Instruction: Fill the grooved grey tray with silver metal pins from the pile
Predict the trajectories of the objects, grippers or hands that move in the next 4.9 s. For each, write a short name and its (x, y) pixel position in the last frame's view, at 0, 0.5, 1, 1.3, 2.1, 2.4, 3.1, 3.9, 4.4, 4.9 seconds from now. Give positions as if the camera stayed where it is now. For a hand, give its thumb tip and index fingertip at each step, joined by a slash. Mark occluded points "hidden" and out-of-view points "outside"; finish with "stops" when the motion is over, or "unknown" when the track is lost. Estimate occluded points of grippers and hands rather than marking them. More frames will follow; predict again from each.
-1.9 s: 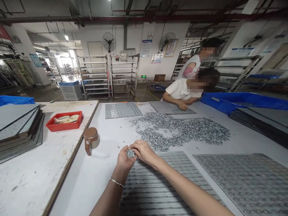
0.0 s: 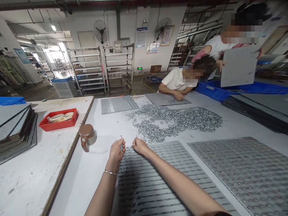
handful of silver metal pins: (122, 147) (129, 151) (122, 147) (122, 146) (123, 147) (127, 150) (128, 152) (122, 146) (128, 150) (124, 147)
left hand: (124, 138)/(123, 141) (134, 144)/(131, 146) (124, 141)/(123, 140) (124, 141)/(122, 140) (125, 138)/(123, 141) (131, 142)/(130, 143) (135, 144)/(133, 147) (123, 137)/(124, 140) (134, 144)/(132, 144) (128, 141)/(127, 141)
right hand: (133, 146)/(133, 145) (131, 143)/(133, 145) (135, 146)/(135, 149) (135, 148)/(134, 150) (132, 145)/(134, 146) (132, 141)/(133, 145) (132, 146)/(133, 144) (136, 152)/(135, 154) (135, 144)/(135, 145) (136, 150)/(136, 154)

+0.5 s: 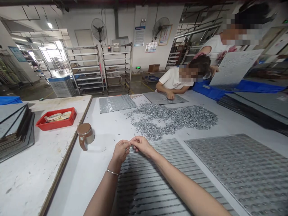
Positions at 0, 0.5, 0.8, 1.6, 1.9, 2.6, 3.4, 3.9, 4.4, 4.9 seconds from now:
handful of silver metal pins: (126, 149) (119, 145) (120, 145) (121, 145) (125, 148) (126, 150) (120, 144) (125, 148) (122, 145) (122, 145)
left hand: (131, 142)/(128, 144) (122, 139)/(121, 139) (122, 139)/(120, 138) (122, 137)/(121, 139) (128, 140)/(127, 141) (132, 142)/(130, 145) (121, 136)/(121, 138) (132, 142)/(130, 142) (125, 139)/(125, 139) (124, 140)/(125, 139)
right hand: (129, 141)/(131, 144) (132, 144)/(133, 147) (133, 146)/(132, 148) (130, 144)/(132, 145) (130, 139)/(131, 143) (130, 144)/(131, 142) (133, 150)/(133, 151) (133, 142)/(133, 143) (134, 148)/(134, 152) (133, 152)/(132, 154)

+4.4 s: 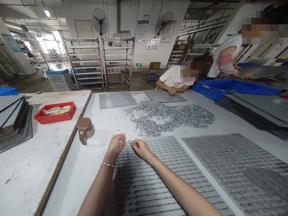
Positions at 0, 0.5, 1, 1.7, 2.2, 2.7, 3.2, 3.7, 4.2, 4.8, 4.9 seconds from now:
handful of silver metal pins: (122, 140) (121, 140) (120, 140) (120, 139) (123, 141) (125, 140) (121, 137) (123, 138) (126, 142) (129, 146) (129, 146)
left hand: (125, 134)/(125, 134) (124, 135)/(124, 134) (123, 134)/(122, 133) (122, 134)/(122, 133) (124, 134)/(125, 132) (125, 134)/(125, 133) (123, 134)/(122, 131) (124, 132)/(122, 130) (130, 136)/(128, 135) (136, 142)/(133, 141) (135, 140)/(133, 140)
right hand: (133, 143)/(133, 147) (132, 147)/(131, 149) (132, 147)/(132, 150) (131, 146)/(131, 148) (125, 141)/(124, 142) (129, 139)/(125, 137) (139, 145)/(138, 147) (134, 148)/(133, 152) (135, 141)/(135, 141) (135, 140)/(136, 142) (136, 138)/(136, 140)

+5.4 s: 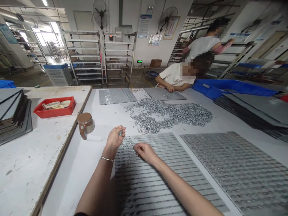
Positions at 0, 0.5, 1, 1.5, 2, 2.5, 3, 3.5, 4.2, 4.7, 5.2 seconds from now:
handful of silver metal pins: (121, 133) (124, 136) (130, 143) (125, 137) (117, 141) (122, 162) (131, 167) (120, 160) (129, 166) (123, 161) (129, 166)
left hand: (122, 127)/(122, 127) (127, 130)/(127, 129) (138, 135)/(135, 137) (130, 131)/(129, 131) (119, 130)/(119, 135) (126, 151)/(123, 156) (133, 156)/(132, 159) (122, 150)/(120, 154) (133, 157)/(130, 160) (124, 150)/(125, 154) (124, 151)/(133, 154)
right hand: (135, 149)/(134, 150) (134, 148)/(134, 150) (136, 138)/(136, 140) (139, 137)/(140, 138) (133, 150)/(132, 153) (132, 150)/(132, 153) (136, 155)/(137, 158) (136, 153)/(135, 155) (134, 158)/(133, 159) (136, 155)/(135, 158) (134, 163)/(130, 165)

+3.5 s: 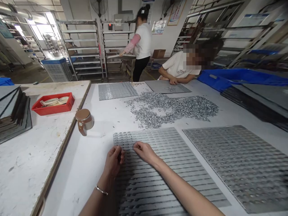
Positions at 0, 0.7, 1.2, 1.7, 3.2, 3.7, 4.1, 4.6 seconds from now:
handful of silver metal pins: (120, 157) (128, 162) (122, 157) (128, 163) (120, 157) (128, 162) (122, 157) (126, 159)
left hand: (121, 146)/(120, 151) (132, 153)/(130, 156) (123, 147)/(124, 150) (123, 148)/(133, 150) (122, 146)/(123, 147) (133, 155)/(131, 156) (124, 149)/(125, 148) (124, 147)/(130, 150)
right hand: (135, 148)/(134, 151) (133, 154)/(133, 155) (136, 150)/(135, 154) (133, 159)/(129, 161) (137, 154)/(135, 157) (135, 154)/(137, 160) (137, 157)/(139, 161) (136, 155)/(136, 156)

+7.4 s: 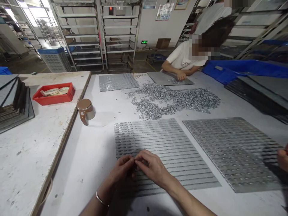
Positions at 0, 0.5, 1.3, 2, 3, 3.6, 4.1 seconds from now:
handful of silver metal pins: (133, 168) (130, 165) (126, 163) (132, 167) (123, 161) (135, 171) (136, 172)
left hand: (134, 157)/(136, 165) (133, 156)/(133, 156) (129, 152)/(126, 156) (136, 158)/(135, 162) (124, 148)/(127, 152) (131, 158)/(136, 157) (138, 161)/(139, 170)
right hand: (137, 160)/(136, 164) (141, 151)/(140, 153) (138, 151)/(140, 152) (137, 157)/(138, 161) (139, 153)/(139, 153) (139, 173)/(134, 172) (140, 164)/(140, 168)

